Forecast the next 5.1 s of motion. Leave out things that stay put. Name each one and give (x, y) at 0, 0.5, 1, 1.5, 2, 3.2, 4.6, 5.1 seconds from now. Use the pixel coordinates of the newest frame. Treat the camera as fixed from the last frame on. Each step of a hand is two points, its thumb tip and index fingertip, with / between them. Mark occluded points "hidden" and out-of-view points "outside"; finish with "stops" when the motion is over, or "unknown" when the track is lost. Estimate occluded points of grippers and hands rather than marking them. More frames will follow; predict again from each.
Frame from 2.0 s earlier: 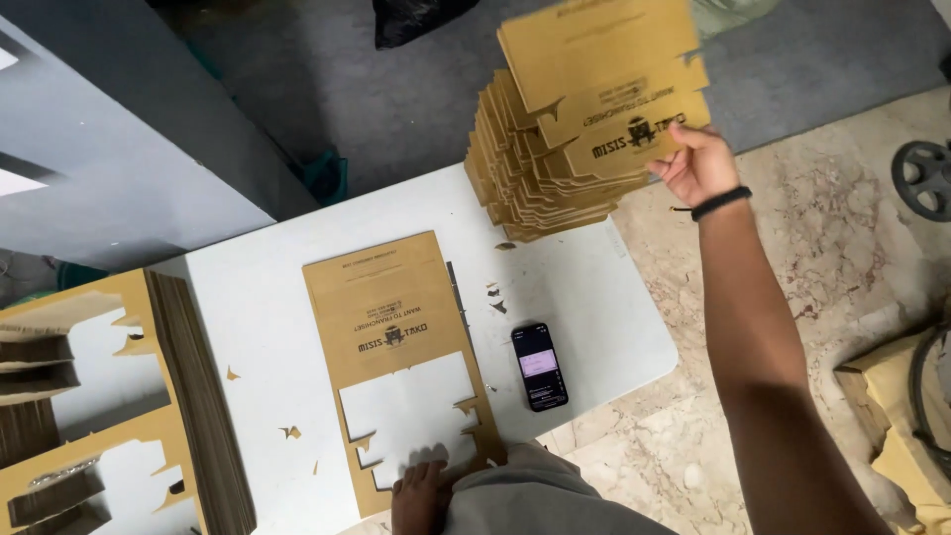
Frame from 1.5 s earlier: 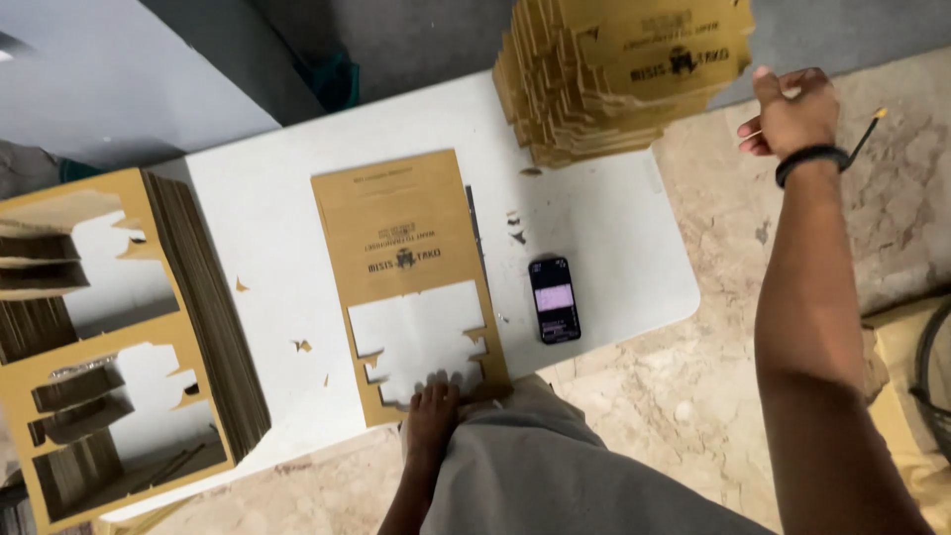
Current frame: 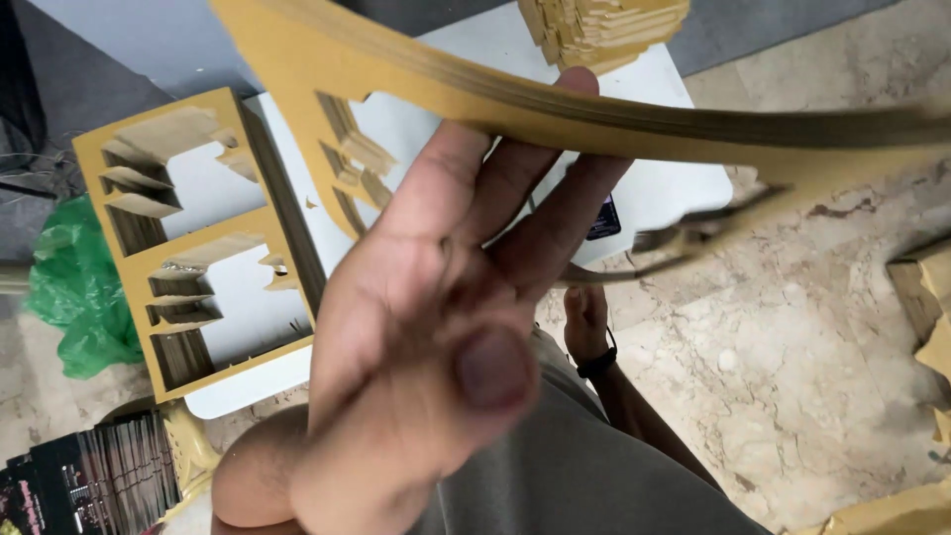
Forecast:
bundle of brown die-cut cardboard frames: (550, 126) (479, 93) (459, 170) (440, 212) (446, 220) (451, 210) (442, 211) (450, 211)
left hand: (497, 313)/(541, 96) (449, 253)/(439, 54) outside (372, 125)/(376, 124) (396, 257)/(397, 261) (414, 249)/(409, 265) (405, 274)/(398, 279) (411, 289)/(405, 286)
right hand: (575, 286)/(567, 266) (540, 274)/(536, 255) (529, 224)/(532, 239) (520, 253)/(527, 262) (528, 259)/(526, 266) (410, 246)/(425, 257) (403, 254)/(421, 270) (406, 265)/(428, 271)

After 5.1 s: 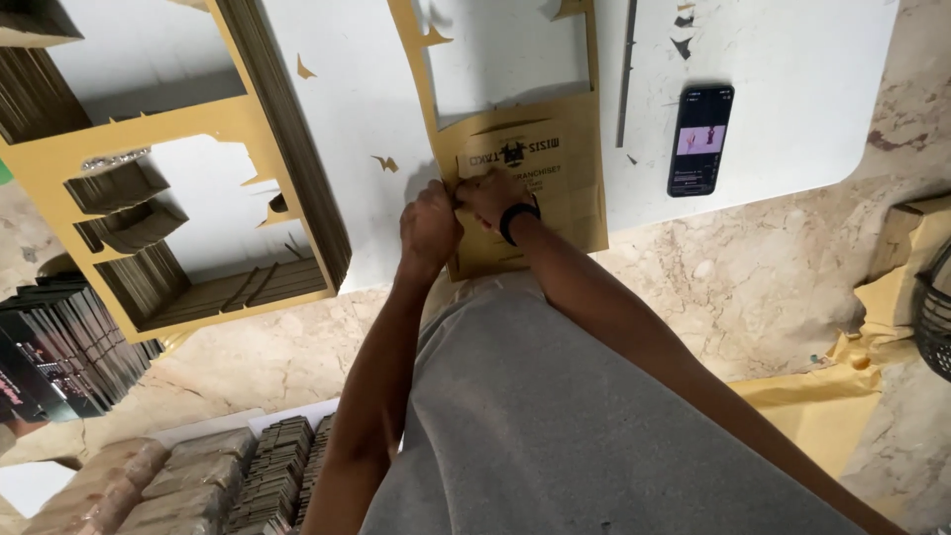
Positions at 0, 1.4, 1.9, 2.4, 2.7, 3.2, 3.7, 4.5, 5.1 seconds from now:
left hand: (445, 215)/(438, 212) (469, 245)/(437, 242) (476, 261)/(440, 249) (442, 193)/(429, 196) (469, 201)/(442, 192) (462, 179)/(435, 176) (475, 181)/(452, 153) (446, 177)/(407, 151) (552, 243)/(565, 162)
right hand: (449, 197)/(476, 210) (487, 247)/(503, 254) (479, 254)/(490, 242) (476, 241)/(495, 242) (477, 235)/(496, 237) (474, 176)/(484, 212) (461, 181)/(472, 195) (584, 232)/(592, 243) (568, 244)/(554, 258)

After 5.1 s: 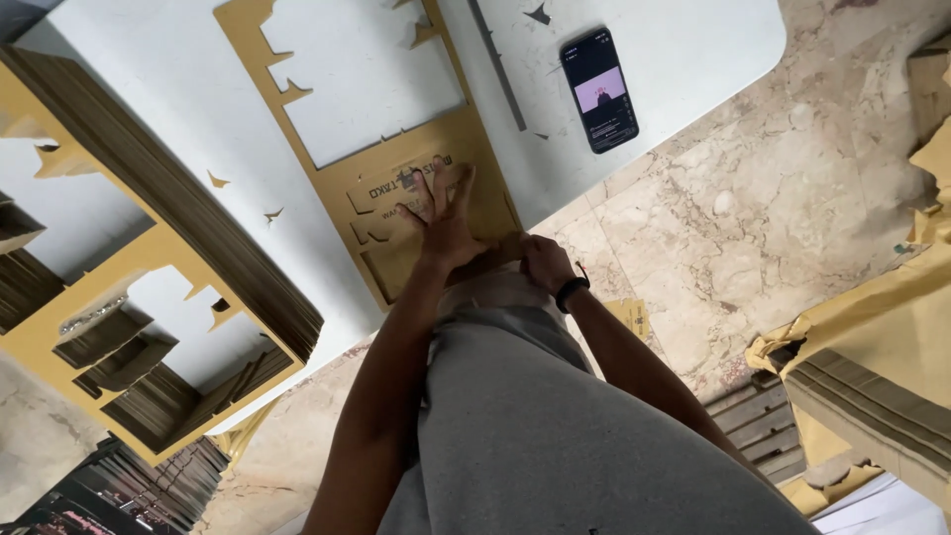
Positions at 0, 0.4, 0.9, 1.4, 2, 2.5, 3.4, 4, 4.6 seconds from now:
left hand: (493, 245)/(471, 168) (462, 247)/(464, 163) (467, 244)/(464, 165) (468, 243)/(463, 164) (466, 257)/(454, 186) (456, 255)/(454, 186) (459, 150)/(372, 133) (470, 146)/(374, 126) (458, 144)/(368, 132)
right hand: (521, 239)/(517, 256) (519, 238)/(518, 258) (516, 240)/(519, 267) (524, 246)/(520, 263) (456, 273)/(458, 282) (452, 272)/(452, 293) (467, 161)/(491, 152) (481, 147)/(486, 149) (474, 162)/(481, 158)

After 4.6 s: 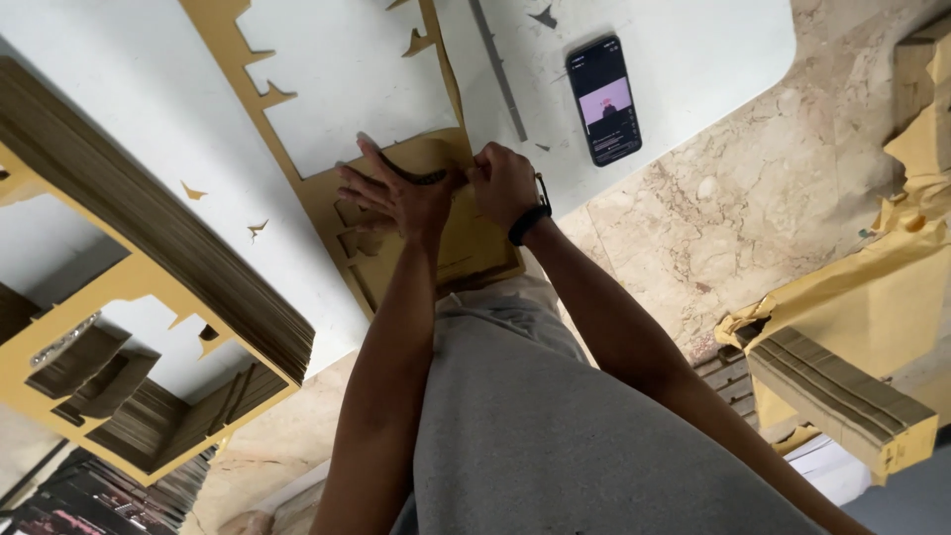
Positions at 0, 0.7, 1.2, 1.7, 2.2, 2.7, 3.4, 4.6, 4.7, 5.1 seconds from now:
left hand: (456, 154)/(359, 140) (458, 158)/(359, 141) (480, 183)/(382, 147) (476, 185)/(387, 144) (478, 178)/(385, 144) (476, 171)/(381, 142) (462, 166)/(380, 141) (481, 219)/(419, 160) (477, 217)/(417, 158) (470, 187)/(376, 159)
right hand: (472, 171)/(479, 167) (464, 167)/(483, 171) (493, 191)/(501, 183) (486, 205)/(510, 202) (482, 206)/(506, 213) (478, 204)/(503, 216) (475, 212)/(508, 216) (473, 206)/(488, 215) (476, 204)/(486, 215) (479, 211)/(489, 220)

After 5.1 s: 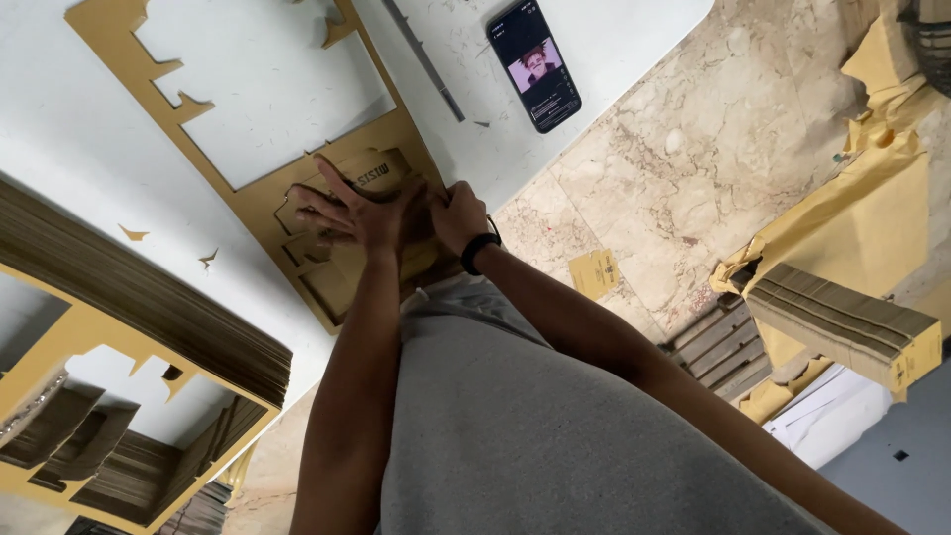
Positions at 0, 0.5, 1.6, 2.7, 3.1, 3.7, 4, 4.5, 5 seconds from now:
bundle of brown die-cut cardboard frames: (318, 158) (314, 165) (319, 161) (315, 162) (309, 153) (308, 178) (302, 189) (339, 247) (337, 324)
bunch of printed brown box blanks: hidden hidden hidden hidden (374, 222) (367, 240) (366, 215) stops
left hand: (417, 174)/(315, 162) (407, 172)/(315, 169) (410, 186)/(320, 160) (397, 174)/(315, 165) (338, 204)/(259, 175) (257, 236)/(225, 196) (243, 243)/(200, 200) (295, 311)/(255, 274) (290, 406)/(224, 411)
right hand: (430, 196)/(445, 204) (422, 215)/(426, 216) (440, 170)/(455, 172) (411, 157)/(413, 171) (404, 144)/(396, 172) (410, 163)/(411, 191) (419, 168)/(409, 177) (447, 194)/(448, 212) (492, 181)/(485, 207)

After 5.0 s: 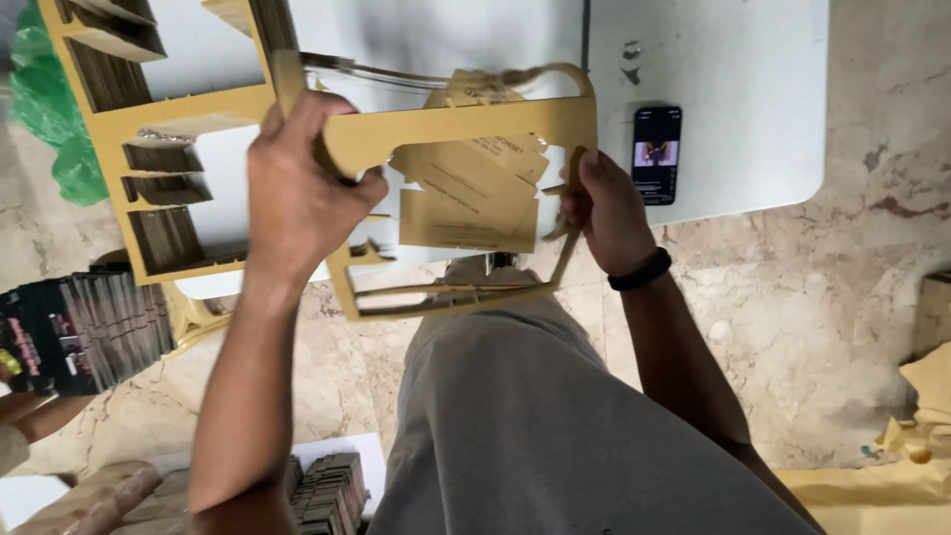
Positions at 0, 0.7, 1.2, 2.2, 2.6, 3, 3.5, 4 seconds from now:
bundle of brown die-cut cardboard frames: (453, 123) (320, 184) outside (110, 97) (196, 112) (179, 110) stops
left hand: (374, 170)/(353, 119) (223, 260)/(155, 187) outside (45, 144)/(16, 100) (145, 152)/(134, 115) (120, 149)/(114, 107) (115, 209)/(39, 162) (402, 288)/(406, 282)
right hand: (588, 152)/(569, 173) (439, 191)/(443, 132) (169, 40)/outside (217, 112)/(213, 64) (270, 129)/(277, 85) (253, 130)/(266, 85) (388, 188)/(412, 162) (472, 129)/(517, 73)

